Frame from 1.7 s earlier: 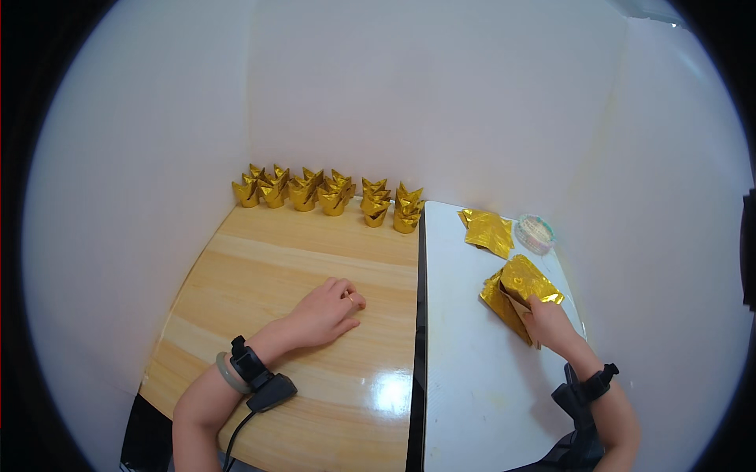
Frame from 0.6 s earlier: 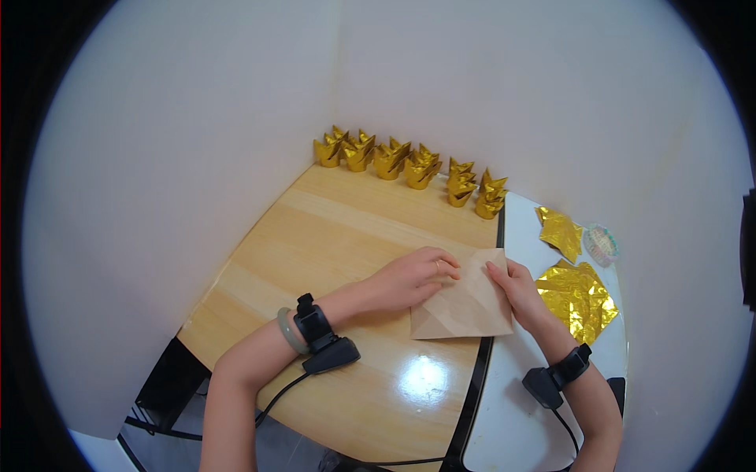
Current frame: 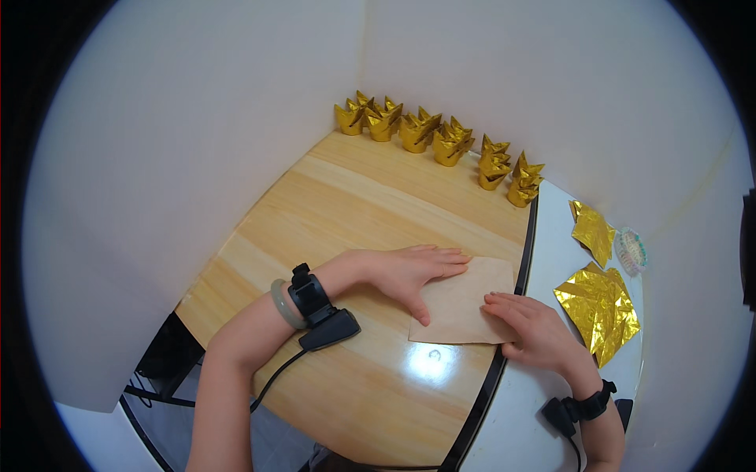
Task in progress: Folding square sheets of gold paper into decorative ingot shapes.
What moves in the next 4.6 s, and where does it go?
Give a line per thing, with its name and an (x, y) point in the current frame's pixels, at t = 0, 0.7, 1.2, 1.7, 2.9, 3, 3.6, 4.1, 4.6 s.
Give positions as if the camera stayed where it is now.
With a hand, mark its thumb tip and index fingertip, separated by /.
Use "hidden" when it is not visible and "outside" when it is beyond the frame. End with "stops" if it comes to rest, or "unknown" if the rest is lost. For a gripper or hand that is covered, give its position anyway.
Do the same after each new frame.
gold foil paper sheet: (463, 302) (475, 282) (464, 281) (470, 273) (474, 274) (475, 274) (475, 267) (475, 264) (460, 287)
left hand: (424, 324)/(464, 267) (442, 297)/(450, 276) (432, 279)/(438, 253) (439, 252)/(434, 249) (441, 245)/(441, 238) (442, 245)/(442, 238) (442, 238)/(441, 234) (436, 238)/(434, 235) (408, 294)/(410, 288)
right hand: (502, 343)/(489, 306) (501, 312)/(503, 283) (495, 296)/(503, 264) (506, 282)/(510, 275) (520, 275)/(522, 277) (522, 274)/(524, 276) (524, 271)/(526, 271) (523, 275)/(526, 274) (506, 317)/(504, 312)

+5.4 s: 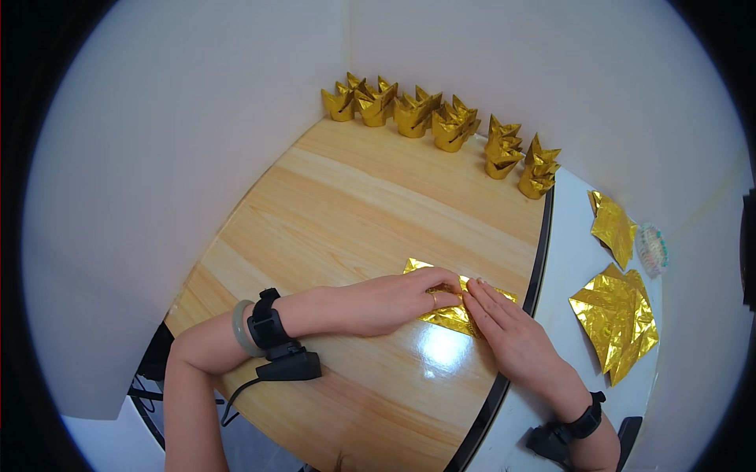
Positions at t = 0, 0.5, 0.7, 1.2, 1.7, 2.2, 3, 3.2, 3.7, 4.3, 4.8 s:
gold foil paper sheet: (459, 301) (453, 302) (457, 304) (452, 299) (454, 297) (476, 282) (454, 307) (460, 315) (465, 314) (466, 311) (459, 309)
left hand: (433, 312)/(457, 298) (418, 315)/(438, 260) (418, 317)/(438, 260) (418, 315)/(436, 256) (409, 307)/(421, 245) (421, 272)/(432, 265) (421, 295)/(429, 277) (419, 324)/(438, 311) (429, 319)/(450, 307) (434, 308)/(441, 291) (428, 322)/(453, 302)
right hand: (485, 332)/(470, 295) (485, 345)/(498, 290) (474, 366)/(509, 290) (449, 377)/(473, 292) (485, 338)/(496, 289) (513, 315)/(506, 291) (494, 351)/(471, 334) (500, 344)/(480, 332) (495, 319)/(506, 296) (501, 320)/(505, 305) (493, 341)/(489, 315)

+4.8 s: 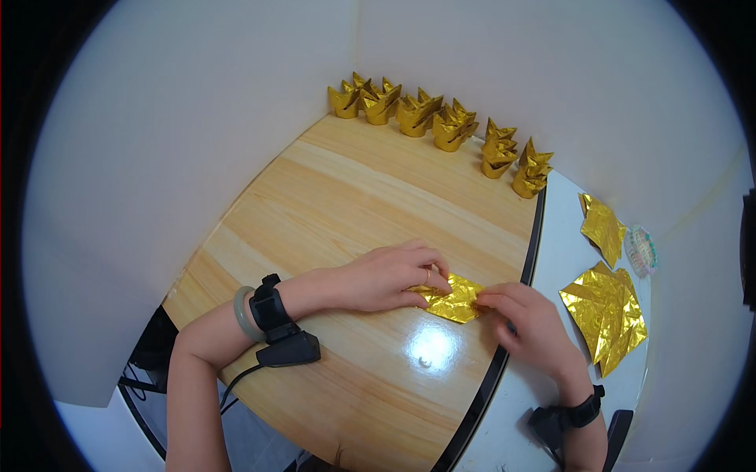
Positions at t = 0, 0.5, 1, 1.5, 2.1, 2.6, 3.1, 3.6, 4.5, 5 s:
gold foil paper sheet: (456, 299) (458, 297) (451, 327) (451, 317) (451, 313) (448, 314) (458, 317) (462, 320) (460, 331) (458, 324)
left hand: (426, 310)/(450, 292) (422, 312)/(450, 276) (423, 346)/(449, 311) (428, 331)/(434, 318) (436, 305)/(432, 293) (431, 296)/(438, 287) (430, 314)/(462, 315) (435, 326)/(464, 316) (442, 337)/(452, 313) (442, 333)/(453, 305)
right hand: (488, 330)/(484, 305) (486, 369)/(513, 289) (471, 357)/(475, 329) (472, 336)/(478, 326) (470, 319)/(479, 302) (469, 320)/(478, 306) (473, 325)/(480, 298) (480, 378)/(489, 307) (489, 347)/(477, 337) (469, 332)/(481, 320)

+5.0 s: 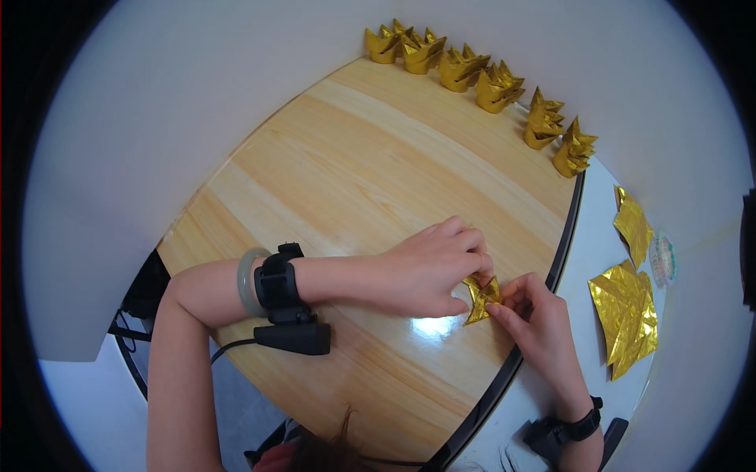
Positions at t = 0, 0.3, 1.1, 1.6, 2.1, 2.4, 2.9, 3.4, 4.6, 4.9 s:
gold foil paper sheet: (482, 299) (483, 298) (466, 289) (468, 286) (468, 286) (468, 286) (466, 288) (472, 292) stops
left hand: (464, 306)/(480, 276) (479, 285)/(480, 272) (465, 272)/(462, 266) (461, 274)/(463, 268) (461, 274)/(463, 269) (461, 274)/(468, 271) (464, 277)/(472, 275) (471, 281)/(470, 275) (452, 278)/(465, 272) (452, 287)/(466, 278)
right hand: (492, 308)/(506, 298) (494, 308)/(508, 291) (488, 316)/(488, 295) (502, 311)/(500, 289) (493, 316)/(491, 295) (489, 310)/(497, 292) (492, 306)/(496, 295) (490, 298)/(509, 278) (499, 314)/(487, 298) (514, 320)/(500, 308)

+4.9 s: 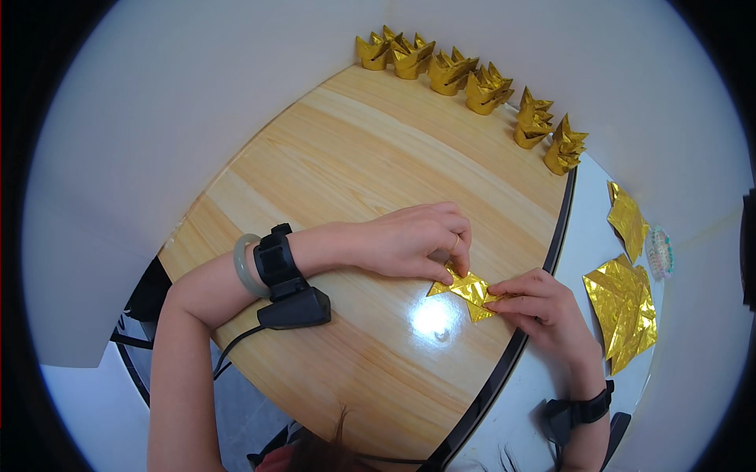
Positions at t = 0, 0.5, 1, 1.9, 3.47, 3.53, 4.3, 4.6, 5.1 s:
gold foil paper sheet: (469, 291) (477, 300) (478, 305) (475, 305) (464, 297) (466, 297) (473, 291) (487, 274) (502, 265)
left hand: (445, 286)/(460, 277) (456, 294)/(464, 288) (452, 293)/(467, 293) (453, 318)/(470, 287) (452, 288)/(462, 280) (451, 287)/(462, 279) (469, 288)/(471, 277) (484, 268)/(483, 259) (500, 257)/(500, 253)
right hand: (509, 318)/(494, 307) (505, 311)/(515, 280) (507, 333)/(497, 306) (484, 315)/(495, 302) (488, 320)/(487, 304) (488, 322)/(486, 309) (479, 304)/(496, 283) (500, 275)/(498, 274) (515, 266)/(513, 265)

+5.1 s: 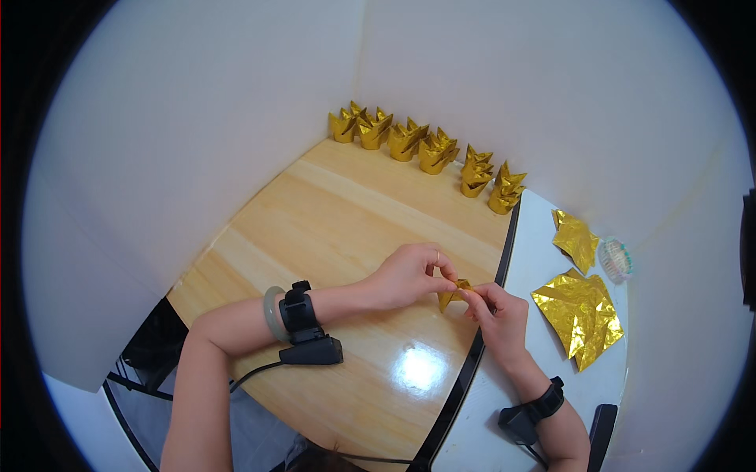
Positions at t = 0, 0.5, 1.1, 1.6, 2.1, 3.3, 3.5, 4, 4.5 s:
gold foil paper sheet: (456, 293) (473, 281) (474, 279) (480, 276) (473, 308) (453, 301) (455, 303) (454, 304) (460, 296)
left hand: (452, 286)/(452, 283) (463, 270)/(467, 264) (458, 264)/(466, 256) (461, 264)/(469, 258) (454, 302)/(468, 298) (438, 303)/(444, 296) (441, 304)/(448, 296) (439, 303)/(442, 296) (442, 297)/(452, 285)
right hand: (466, 292)/(466, 292) (486, 277)/(469, 270) (492, 275)/(476, 274) (493, 269)/(481, 257) (472, 286)/(459, 283) (464, 313)/(467, 299) (466, 313)/(468, 299) (471, 315)/(471, 299) (482, 311)/(483, 287)

